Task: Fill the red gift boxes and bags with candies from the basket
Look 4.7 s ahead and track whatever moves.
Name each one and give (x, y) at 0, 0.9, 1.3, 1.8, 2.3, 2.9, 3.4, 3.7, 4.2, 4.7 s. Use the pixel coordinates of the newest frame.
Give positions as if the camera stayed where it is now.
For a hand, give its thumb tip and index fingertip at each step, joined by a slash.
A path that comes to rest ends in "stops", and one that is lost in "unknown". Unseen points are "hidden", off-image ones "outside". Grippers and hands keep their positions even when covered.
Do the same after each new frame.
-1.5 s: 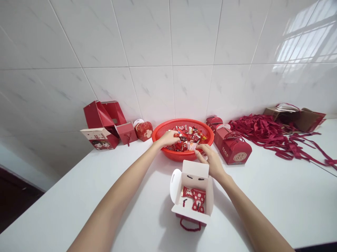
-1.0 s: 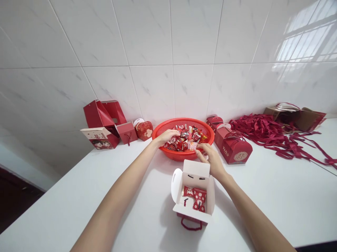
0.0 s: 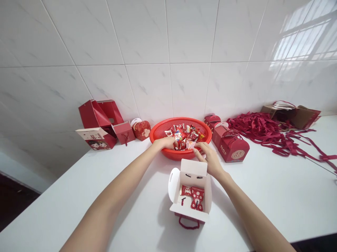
red candy packet with white lettering: hidden (176, 135) (177, 141) (181, 141) (186, 189) (189, 201) stops
left hand: (172, 151)/(178, 149) (182, 138)/(177, 138) (183, 147)/(178, 146) (185, 137)/(183, 133) (191, 178)/(195, 180) (175, 152)/(178, 154) (167, 147)/(174, 147) (168, 146)/(174, 143) (169, 150)/(175, 149) (174, 152)/(178, 151)
right hand: (194, 149)/(193, 150) (194, 149)/(193, 150) (194, 149)/(193, 150) (196, 147)/(193, 145) (196, 147)/(194, 144) (196, 148)/(193, 145) (196, 148)/(192, 144) stops

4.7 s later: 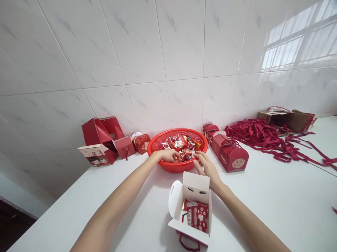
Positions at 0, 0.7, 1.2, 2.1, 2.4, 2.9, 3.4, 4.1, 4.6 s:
red gift box with cord handles: (192, 213) (192, 213) (197, 220) (184, 230) (181, 238) (176, 189) (179, 195) (182, 198) (182, 194)
small red wrapped candy: (176, 157) (185, 207) (185, 207) hidden hidden hidden hidden hidden hidden
left hand: (174, 164)/(179, 162) (180, 184)/(179, 184) (184, 229)/(182, 209) (177, 217)/(175, 197) (172, 219)/(184, 190) (173, 172)/(178, 163) (176, 184)/(179, 174) (177, 202)/(180, 188) (182, 193)/(182, 181)
right hand: (195, 160)/(190, 155) (195, 159)/(193, 154) (204, 175)/(204, 184) (214, 215)/(196, 208) (216, 235)/(189, 223) (195, 202)/(184, 194) (195, 202)/(185, 191) (187, 189)/(191, 188) (191, 176)/(195, 177)

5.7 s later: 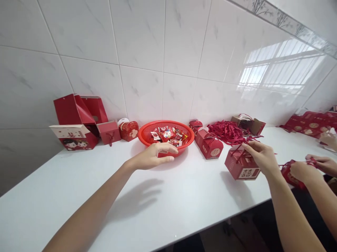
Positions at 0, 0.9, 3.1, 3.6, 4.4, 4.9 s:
red gift box with cord handles: (243, 163) (221, 135) stops
red gift bag with oval window: (73, 112) (73, 112) (172, 168) (187, 177) (188, 173) (188, 173)
left hand: (174, 159)/(178, 155) (168, 157)/(170, 155) (155, 156)/(170, 164) (171, 167)/(177, 163) (165, 154)/(167, 152) (166, 152)/(165, 152)
right hand: (240, 143)/(242, 147) (220, 124)/(219, 124) (206, 156)/(198, 147) (207, 147)/(208, 161) (209, 144)/(196, 153) (201, 143)/(196, 153)

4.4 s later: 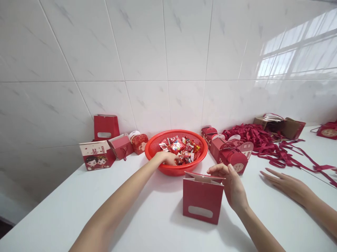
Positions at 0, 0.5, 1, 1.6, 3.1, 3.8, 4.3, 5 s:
handful of red wrapped candies: hidden hidden (185, 144) (186, 143) (190, 143) stops
left hand: (175, 170)/(177, 167) (176, 167)/(174, 168) (187, 152)/(182, 155) (184, 149)/(185, 147) (175, 171)/(181, 170) (182, 150)/(183, 146) (182, 143)/(181, 140) (170, 157)/(168, 157)
right hand: (227, 163)/(211, 173) (217, 161)/(211, 171) (182, 146)/(185, 141) (183, 141)/(185, 142) (187, 146)/(186, 142) (185, 143)/(186, 143) stops

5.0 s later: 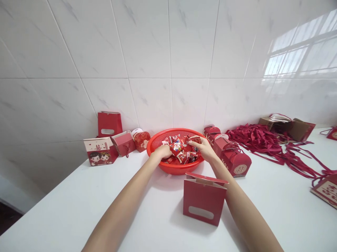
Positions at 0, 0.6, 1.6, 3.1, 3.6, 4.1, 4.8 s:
left hand: (171, 155)/(170, 155) (167, 164)/(170, 161) (176, 148)/(179, 140) (192, 164)/(187, 165) (192, 166)/(189, 165) (186, 153)/(188, 151) (185, 142)/(184, 140)
right hand: (188, 141)/(189, 140) (187, 142)/(188, 141) (188, 142)/(188, 140) (189, 140)/(190, 139) (188, 141)/(189, 139) (192, 137)/(193, 137) (194, 136)/(196, 136)

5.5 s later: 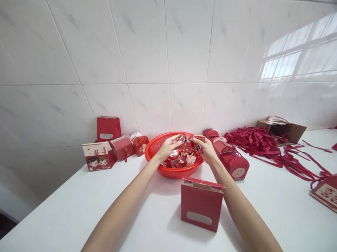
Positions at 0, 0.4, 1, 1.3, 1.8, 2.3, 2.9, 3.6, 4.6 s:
red gift bag with oval window: (202, 204) (202, 204) (203, 203) (202, 188) (201, 191) (202, 191) (203, 193) stops
handful of red wrapped candies: (196, 143) (198, 138) (227, 141) (220, 147) (207, 148) (206, 154) (206, 158) (204, 165) (205, 209)
left hand: (184, 141)/(184, 134) (183, 148)/(186, 142) (197, 188)/(201, 189) (195, 176)/(201, 174) (186, 167)/(192, 167) (193, 175)/(192, 163) (192, 175)/(188, 172) (192, 178)/(193, 167) (193, 178)/(194, 168)
right hand: (192, 137)/(193, 137) (194, 136)/(192, 133) (218, 143)/(218, 136) (207, 152)/(207, 146) (196, 151)/(195, 148) (201, 157)/(197, 154) (201, 162)/(198, 162) (204, 165)/(198, 165) (197, 157)/(195, 161)

